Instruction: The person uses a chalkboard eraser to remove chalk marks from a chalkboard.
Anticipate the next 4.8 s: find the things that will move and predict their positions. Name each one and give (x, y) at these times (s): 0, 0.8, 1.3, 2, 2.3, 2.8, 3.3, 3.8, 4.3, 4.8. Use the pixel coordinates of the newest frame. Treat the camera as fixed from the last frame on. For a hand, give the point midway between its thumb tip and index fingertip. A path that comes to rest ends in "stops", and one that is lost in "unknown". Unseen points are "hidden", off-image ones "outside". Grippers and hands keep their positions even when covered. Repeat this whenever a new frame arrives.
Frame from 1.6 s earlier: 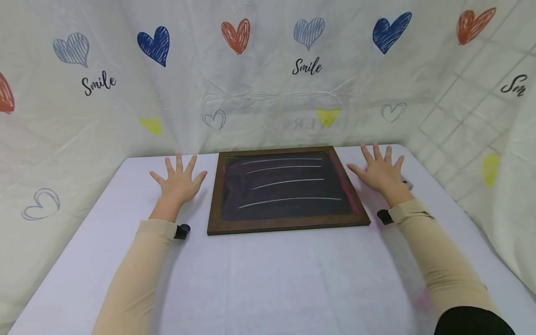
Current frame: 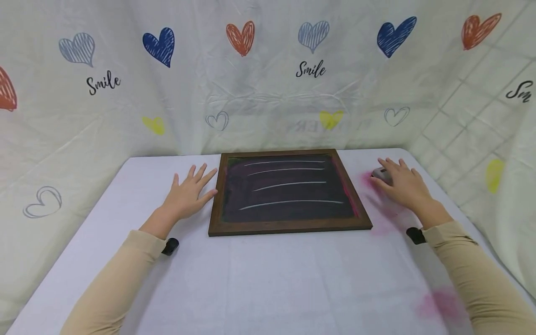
small gray chalkboard eraser: (383, 176) (383, 176) (384, 175) (386, 171) (387, 170) (375, 166) (364, 174) (368, 185) (369, 191) (355, 193)
left hand: (222, 181) (230, 199) (230, 201) unknown
right hand: (383, 169) (389, 175) (391, 177) (392, 172) (392, 171) (379, 173) (362, 186) (363, 196) (363, 201) (355, 202)

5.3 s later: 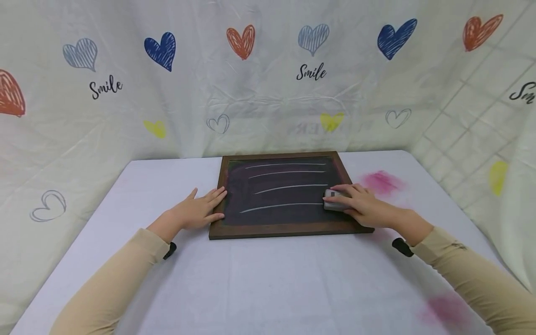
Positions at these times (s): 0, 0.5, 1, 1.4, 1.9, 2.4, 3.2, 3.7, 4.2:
small gray chalkboard eraser: (337, 200) (325, 200) (310, 200) (292, 203) (262, 205) (242, 207) (302, 198) (333, 198) (316, 196)
right hand: (344, 204) (332, 205) (317, 204) (297, 205) (266, 208) (248, 211) (307, 201) (339, 202) (319, 199)

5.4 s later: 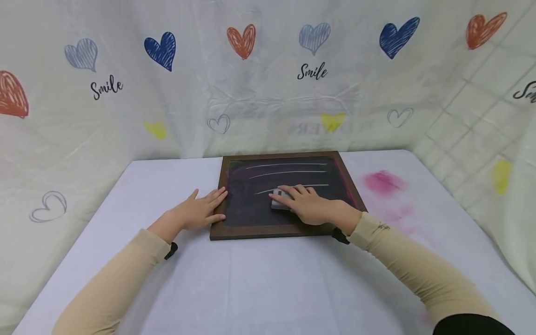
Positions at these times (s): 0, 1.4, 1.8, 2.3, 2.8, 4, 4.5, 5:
small gray chalkboard eraser: (283, 199) (285, 201) (266, 208) (307, 197) (328, 193) (337, 178) (324, 180) (297, 182)
right hand: (288, 202) (290, 205) (274, 212) (312, 198) (333, 196) (342, 181) (329, 181) (302, 183)

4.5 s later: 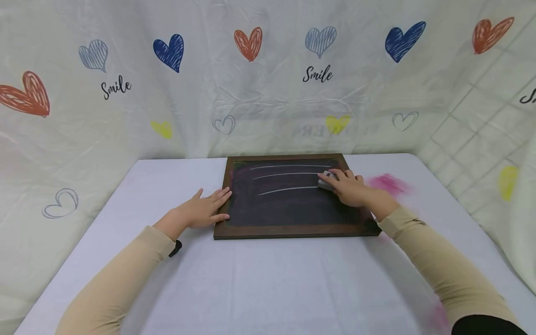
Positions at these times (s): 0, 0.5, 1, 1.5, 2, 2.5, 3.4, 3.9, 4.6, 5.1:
small gray chalkboard eraser: (328, 181) (301, 183) (269, 187) (244, 197) (286, 186) (327, 182) (254, 194) (266, 188) (322, 177) (263, 188)
right hand: (333, 183) (305, 184) (272, 190) (251, 201) (291, 188) (332, 184) (259, 197) (270, 191) (326, 178) (266, 190)

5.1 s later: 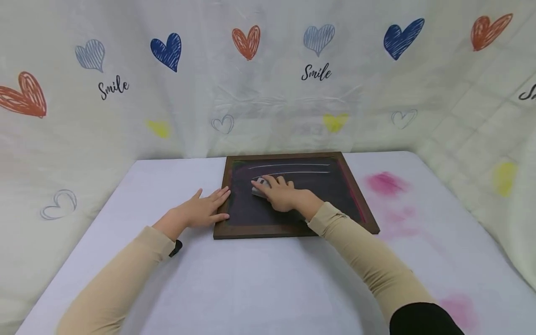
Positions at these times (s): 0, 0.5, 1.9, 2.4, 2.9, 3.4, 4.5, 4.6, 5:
small gray chalkboard eraser: (262, 187) (259, 188) (259, 189) (281, 182) (321, 174) (330, 168) (334, 167) (330, 167) (323, 166)
right hand: (265, 190) (264, 191) (262, 191) (285, 182) (327, 174) (335, 166) (339, 167) (336, 166) (330, 167)

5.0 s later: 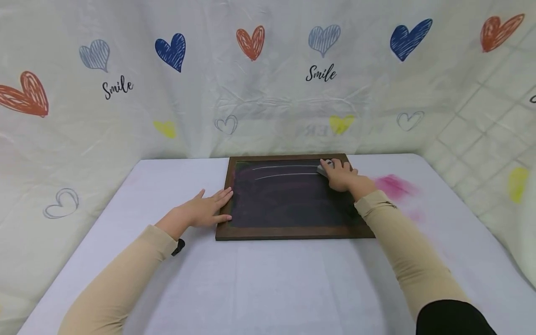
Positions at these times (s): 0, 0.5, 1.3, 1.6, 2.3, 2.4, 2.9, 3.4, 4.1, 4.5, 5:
small gray chalkboard eraser: (327, 168) (307, 168) (265, 172) (246, 178) (288, 169) (296, 168) (309, 166) (239, 180) (303, 167) (317, 166) (279, 181)
right hand: (334, 169) (314, 169) (270, 174) (251, 180) (295, 169) (303, 169) (314, 167) (243, 181) (308, 167) (322, 166) (283, 182)

